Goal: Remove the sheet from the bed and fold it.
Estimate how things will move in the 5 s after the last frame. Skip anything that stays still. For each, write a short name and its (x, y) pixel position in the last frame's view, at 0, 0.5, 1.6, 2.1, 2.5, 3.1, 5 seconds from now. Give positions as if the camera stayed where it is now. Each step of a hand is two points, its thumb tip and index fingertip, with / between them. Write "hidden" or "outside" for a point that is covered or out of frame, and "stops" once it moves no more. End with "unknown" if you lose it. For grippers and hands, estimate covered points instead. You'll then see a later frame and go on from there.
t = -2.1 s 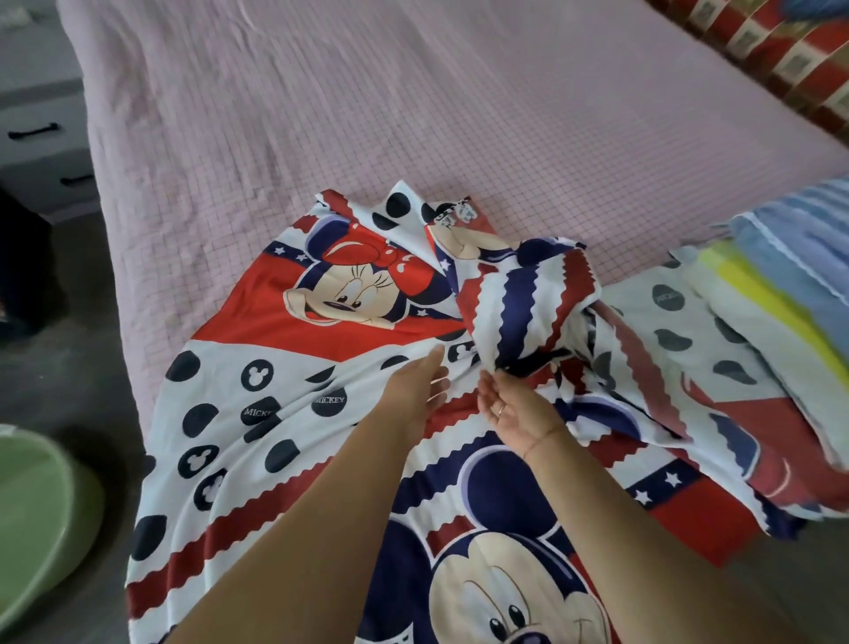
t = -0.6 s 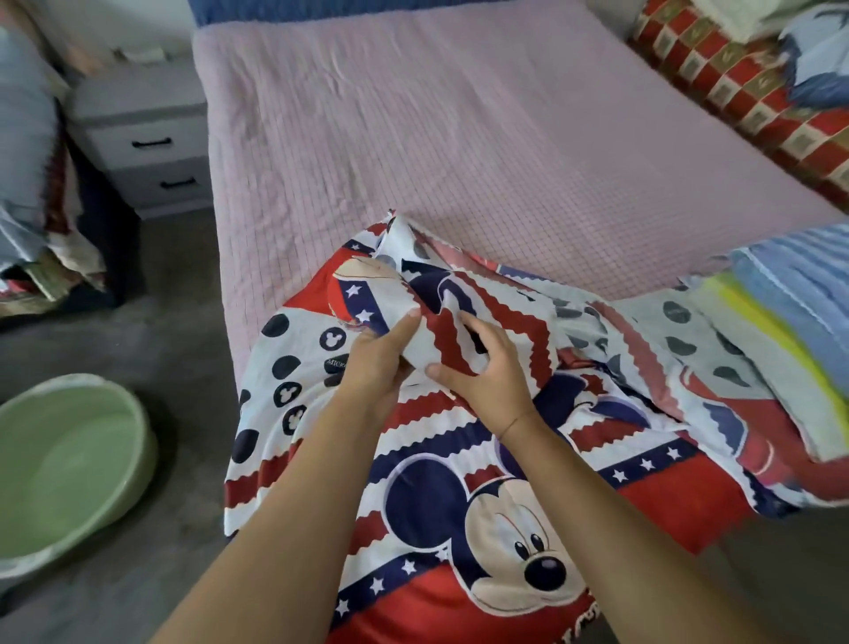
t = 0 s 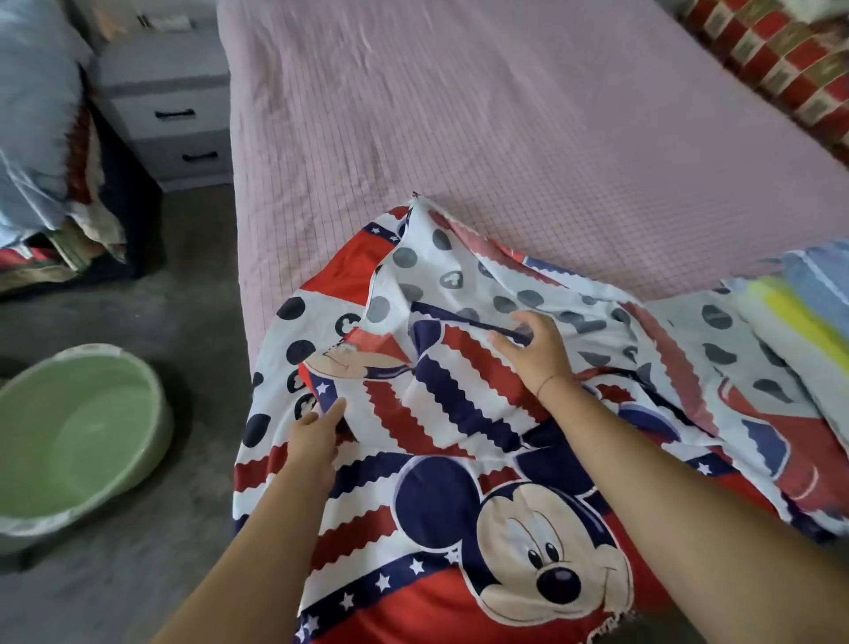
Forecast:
Mickey Mouse patterned sheet: (491, 425) (468, 410) (470, 505) (457, 517) (432, 503) (444, 519) hidden
left hand: (343, 393)/(335, 409) (312, 391)/(320, 410) (296, 601)/(301, 608) outside outside (184, 639)/outside unknown
right hand: (487, 331)/(505, 317) (454, 344)/(461, 341) outside outside outside/(284, 638) (329, 612)/(330, 617) unknown

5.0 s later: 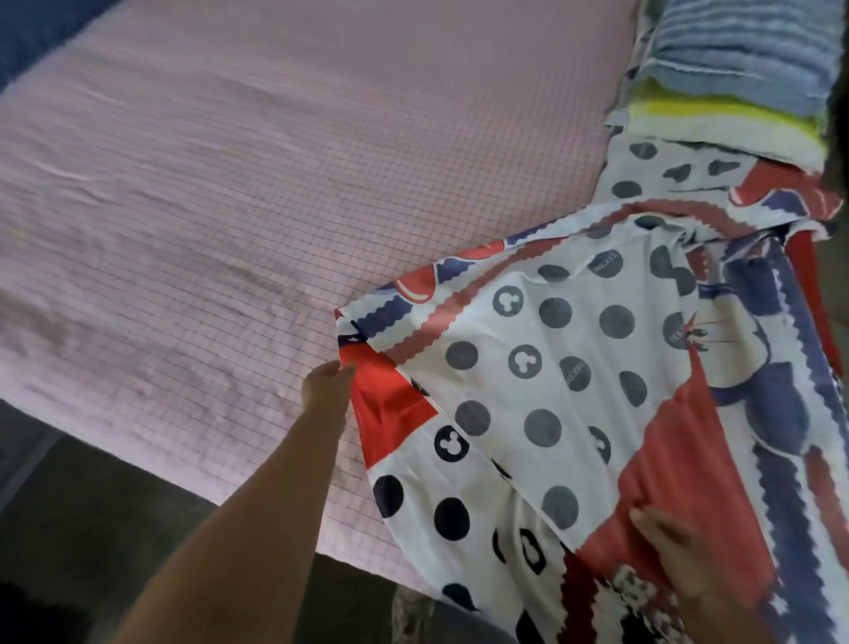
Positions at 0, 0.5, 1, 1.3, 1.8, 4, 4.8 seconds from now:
Mickey Mouse patterned sheet: hidden hidden hidden (610, 437) (650, 495) (633, 477) (734, 513)

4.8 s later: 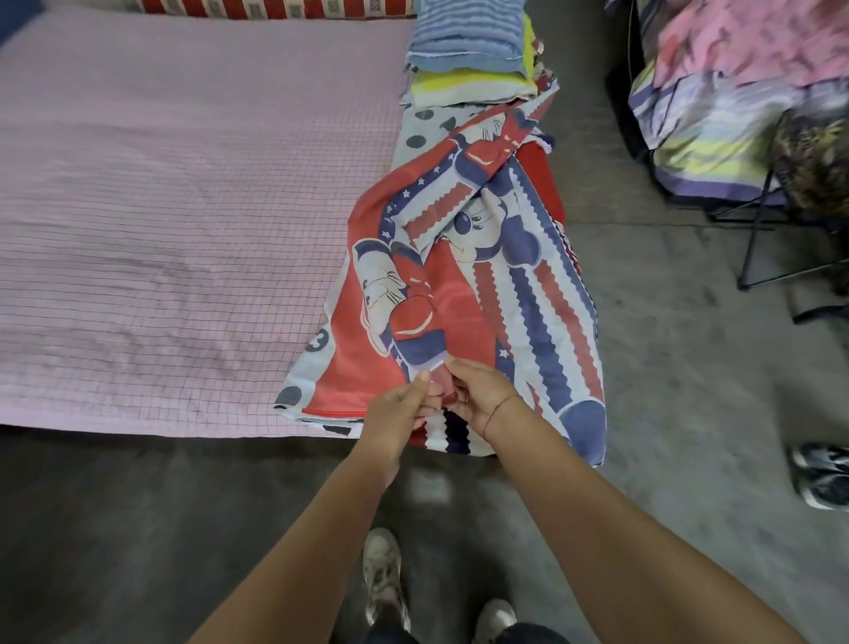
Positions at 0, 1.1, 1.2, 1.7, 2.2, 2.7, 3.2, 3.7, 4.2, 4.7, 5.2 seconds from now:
Mickey Mouse patterned sheet: (458, 279) (498, 310) (497, 310) (499, 320) (491, 306) (485, 301) (483, 320) (483, 324) (475, 333) stops
left hand: (426, 370)/(443, 390) (401, 429)/(403, 430) (387, 439)/(391, 440) (396, 504)/(397, 503) (343, 470)/(349, 491) (377, 419)/(371, 428) (400, 440)/(394, 436) (367, 479)/(366, 498) (356, 481)/(350, 494) (356, 480)/(349, 490) (352, 479)/(345, 500)
right hand: (443, 358)/(437, 363) (639, 462)/(647, 475) (645, 468)/(648, 472) (672, 509)/(670, 528) (644, 486)/(661, 506) (560, 406)/(591, 400) (581, 406)/(571, 415) (590, 455)/(589, 458) (591, 412)/(570, 417) (576, 421)/(562, 429) (580, 472)/(577, 484)

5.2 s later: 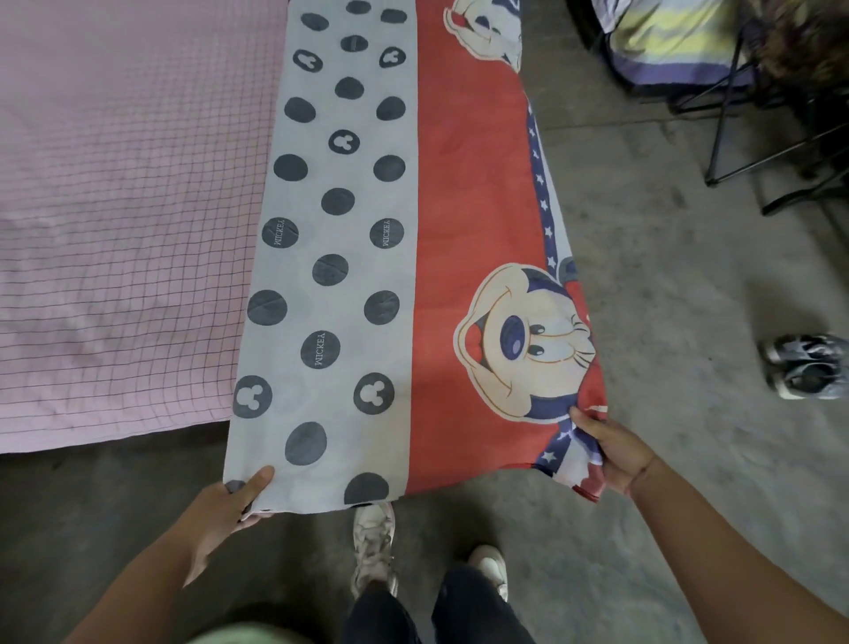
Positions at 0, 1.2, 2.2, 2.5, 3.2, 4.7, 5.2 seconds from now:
Mickey Mouse patterned sheet: (414, 259) (424, 178) (422, 157) (427, 180) (416, 176) (401, 102) (405, 131)
left hand: (271, 469)/(268, 495) (195, 193)/(243, 219) (227, 64)/(228, 75) (264, 96)/(267, 109) (266, 210)/(288, 233) outside outside
right hand: (558, 411)/(555, 427) (630, 321)/(588, 317) (549, 56)/(552, 83) (550, 100)/(531, 89) (571, 142)/(560, 152) outside outside

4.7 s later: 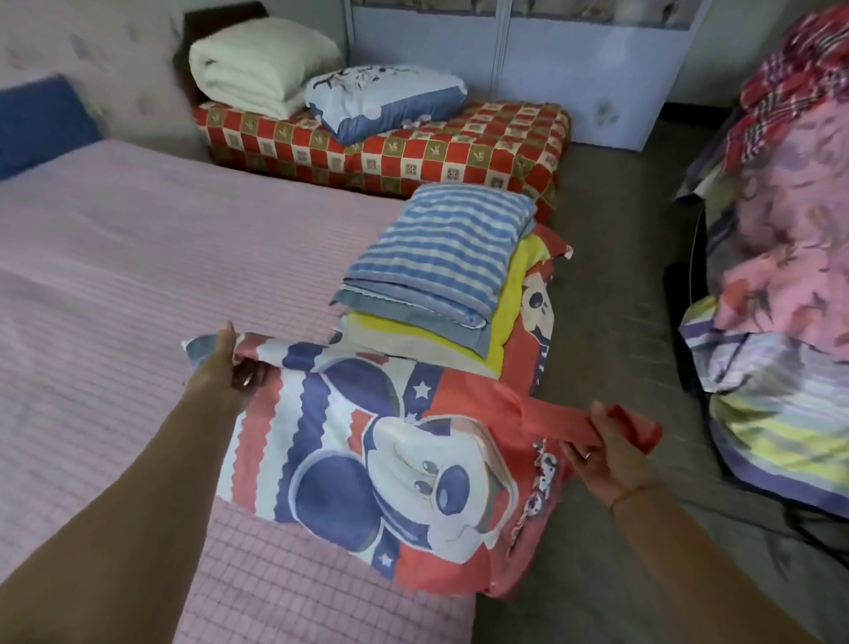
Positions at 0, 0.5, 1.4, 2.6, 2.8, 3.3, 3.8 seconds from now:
blue checked pillow: (440, 259) (440, 259) (440, 259) (441, 234) (428, 232) (346, 416) outside
left hand: (237, 315)/(251, 339) (289, 316)/(314, 329) (380, 221)/(381, 243) (395, 188)/(390, 203) (374, 182)/(372, 194) (245, 337)/(246, 350) outside
right hand: (584, 409)/(590, 409) (552, 352)/(547, 367) (533, 234)/(530, 255) (477, 193)/(471, 199) (469, 194)/(459, 199) (401, 342)/(385, 353) outside

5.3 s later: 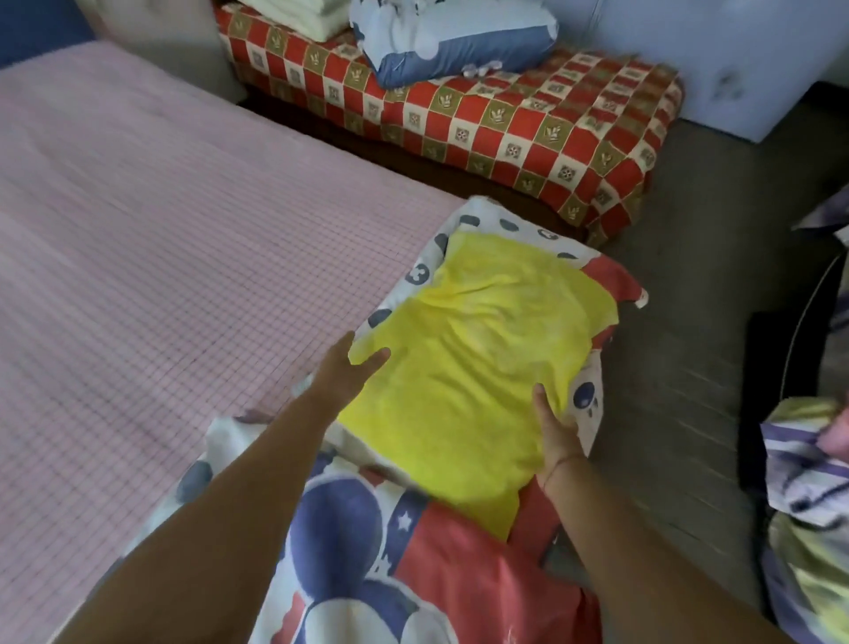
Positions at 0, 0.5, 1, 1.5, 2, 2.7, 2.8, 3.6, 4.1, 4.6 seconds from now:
Mickey Mouse patterned sheet: (411, 564) (411, 564) (411, 564) (411, 564) (411, 564) (411, 564) (411, 564) (411, 564) (427, 478) (453, 420)
yellow pillow: (471, 365) (467, 378) (474, 372) (426, 416) outside outside outside outside stops
left hand: (388, 347)/(355, 331) (438, 331)/(397, 321) (438, 271)/(418, 262) (306, 279)/(274, 258) unknown
right hand: (533, 376)/(554, 403) (496, 382)/(547, 393) (532, 316)/(541, 309) (506, 365)/(554, 322) unknown

